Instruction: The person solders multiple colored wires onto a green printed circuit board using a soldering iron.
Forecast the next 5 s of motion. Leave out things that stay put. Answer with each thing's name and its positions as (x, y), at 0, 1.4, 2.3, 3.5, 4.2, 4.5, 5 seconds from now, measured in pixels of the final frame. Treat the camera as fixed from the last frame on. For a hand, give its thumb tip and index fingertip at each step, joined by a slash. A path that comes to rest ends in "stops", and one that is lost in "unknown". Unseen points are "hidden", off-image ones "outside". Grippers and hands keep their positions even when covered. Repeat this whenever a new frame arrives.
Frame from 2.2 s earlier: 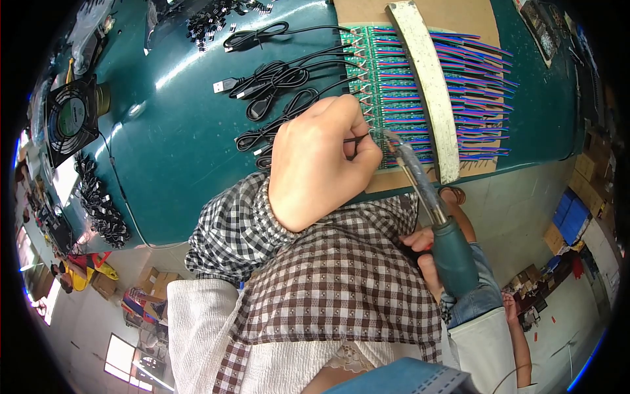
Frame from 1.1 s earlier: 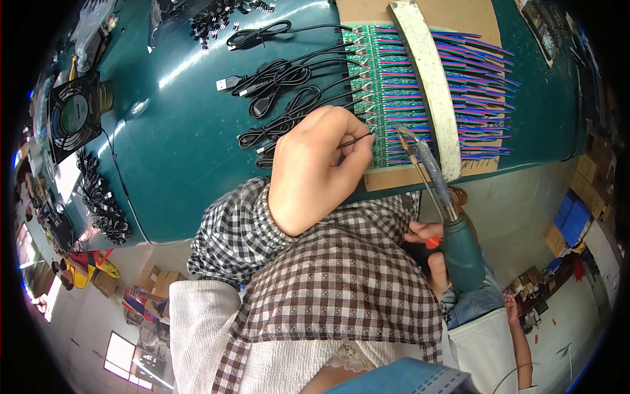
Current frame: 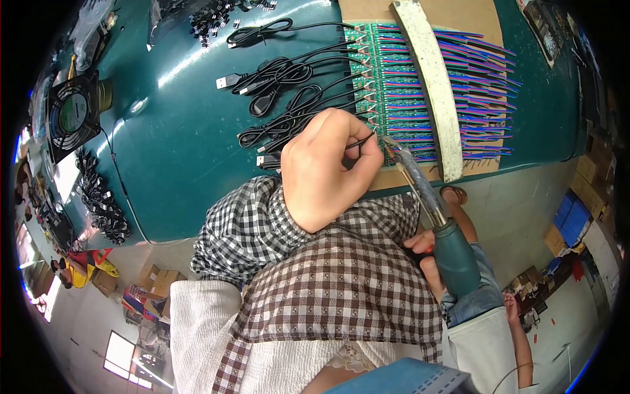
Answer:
green soldering gun: (452, 241) (502, 231) (527, 215) (474, 182) (475, 221) (462, 240) (451, 247)
black USB cable: (354, 145) (345, 151) (277, 165) (277, 165) hidden hidden hidden
black USB cable: hidden hidden hidden (343, 212) (340, 158) (342, 151) (339, 152)
left hand: (368, 139)/(360, 137) (354, 153)/(359, 139) outside (371, 206)/(382, 198) (357, 157)/(356, 149) (362, 147)/(361, 142) (362, 149)/(360, 144)
right hand: (417, 261)/(418, 241) (488, 254)/(473, 218) (524, 229)/(510, 202) (404, 195)/(432, 170) (425, 233)/(445, 209) (434, 260)/(434, 221) (417, 269)/(422, 241)

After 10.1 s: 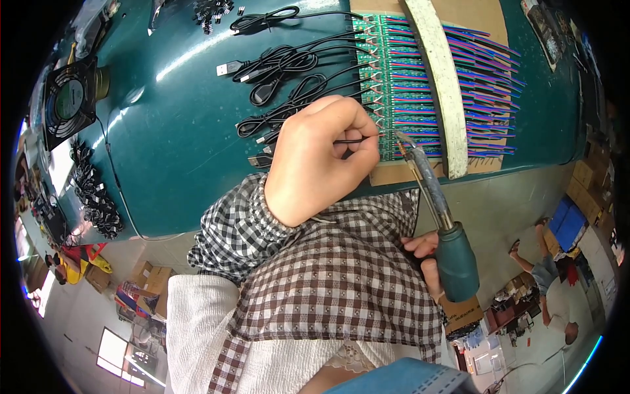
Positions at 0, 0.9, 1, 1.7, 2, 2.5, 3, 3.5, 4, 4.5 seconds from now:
green soldering gun: (455, 245) (458, 245) (458, 245) (452, 246) (449, 244) (449, 243) (451, 248) (461, 244) (520, 219) (528, 216)
black USB cable: (345, 142) (343, 139) (343, 138) (350, 133) (351, 134) (352, 133) (351, 131) (351, 130) (289, 160) (289, 160)
left hand: (368, 140)/(367, 135) (364, 138)/(364, 134) (364, 137)/(364, 133) (363, 139)/(362, 134) (357, 139)/(362, 135) (355, 138)/(364, 133) unknown
right hand: (426, 264)/(423, 244) (433, 264)/(422, 236) (433, 264)/(422, 236) (416, 269)/(422, 244) (414, 266)/(419, 248) (413, 264)/(419, 248) (414, 267)/(421, 247) (435, 263)/(433, 232) (514, 236)/(498, 207) (522, 231)/(508, 200)

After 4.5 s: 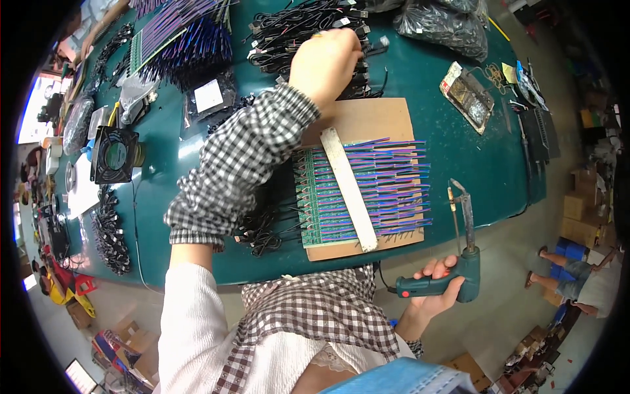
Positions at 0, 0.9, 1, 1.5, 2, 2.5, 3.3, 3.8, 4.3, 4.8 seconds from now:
green soldering gun: (469, 267) (441, 224) (438, 232) (430, 237) (413, 240) (407, 252) (408, 296) (397, 306) (390, 309) (389, 308)
black USB cable: (360, 51) (350, 241) (349, 244) (330, 258) (316, 272) (305, 278) (295, 241) (295, 236) stops
left hand: (355, 52)/(349, 48) (295, 239)/(322, 222) (302, 248)/(327, 227) (330, 262)/(331, 257) (318, 276)/(316, 272) (327, 272)/(329, 265) (304, 241)/(305, 237) stops
right hand: (465, 281)/(447, 260) (385, 241)/(416, 211) (383, 245)/(414, 219) (372, 251)/(404, 227) (359, 262)/(383, 234) (358, 267)/(382, 242) (387, 316)/(386, 291) (371, 323)/(381, 302) (359, 324)/(372, 306) (357, 324)/(373, 305)

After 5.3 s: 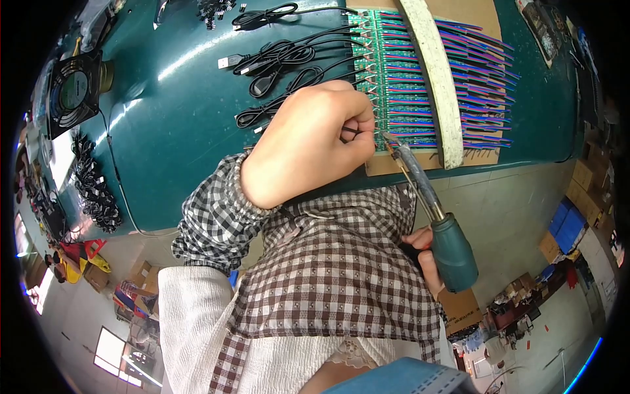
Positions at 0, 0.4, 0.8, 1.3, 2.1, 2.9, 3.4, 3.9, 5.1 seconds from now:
green soldering gun: (449, 236) (452, 239) (450, 237) (453, 240) (454, 244) (450, 244) (448, 242) (449, 245) (517, 212)
black USB cable: (349, 130) (350, 130) (349, 130) (350, 130) (349, 138) (347, 136) (348, 135) (349, 135) (282, 168)
left hand: (359, 136)/(363, 130) (359, 136)/(362, 130) (361, 135)/(363, 130) (360, 135)/(361, 130) (365, 138)/(363, 134) (366, 138)/(359, 132) (367, 138)/(358, 132) (367, 139)/(358, 133) outside
right hand: (412, 255)/(426, 229) (421, 257)/(429, 230) (418, 254)/(429, 232) (421, 257)/(430, 234) (425, 263)/(426, 233) (420, 263)/(429, 238) (414, 261)/(426, 237) (415, 262)/(426, 240) (513, 226)/(500, 196)

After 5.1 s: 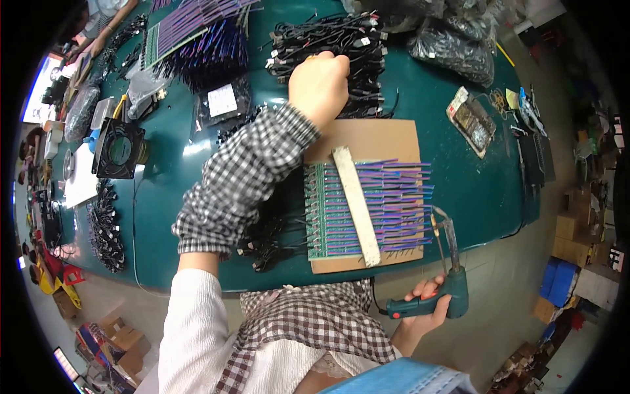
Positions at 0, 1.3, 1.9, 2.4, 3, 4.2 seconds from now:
green soldering gun: (455, 285) (409, 261) (404, 267) (414, 292) (395, 320) (387, 322)
black USB cable: hidden (340, 272) (328, 291) (305, 262) (313, 258) (313, 258)
left hand: (344, 74)/(341, 68) (332, 276)/(334, 270) (328, 292)/(334, 285) (316, 257)/(318, 254) stops
right hand: (453, 296)/(439, 276) (362, 273)/(381, 248) (358, 281)/(376, 257) (378, 303)/(395, 281) (369, 334)/(374, 317) (357, 336)/(370, 320)

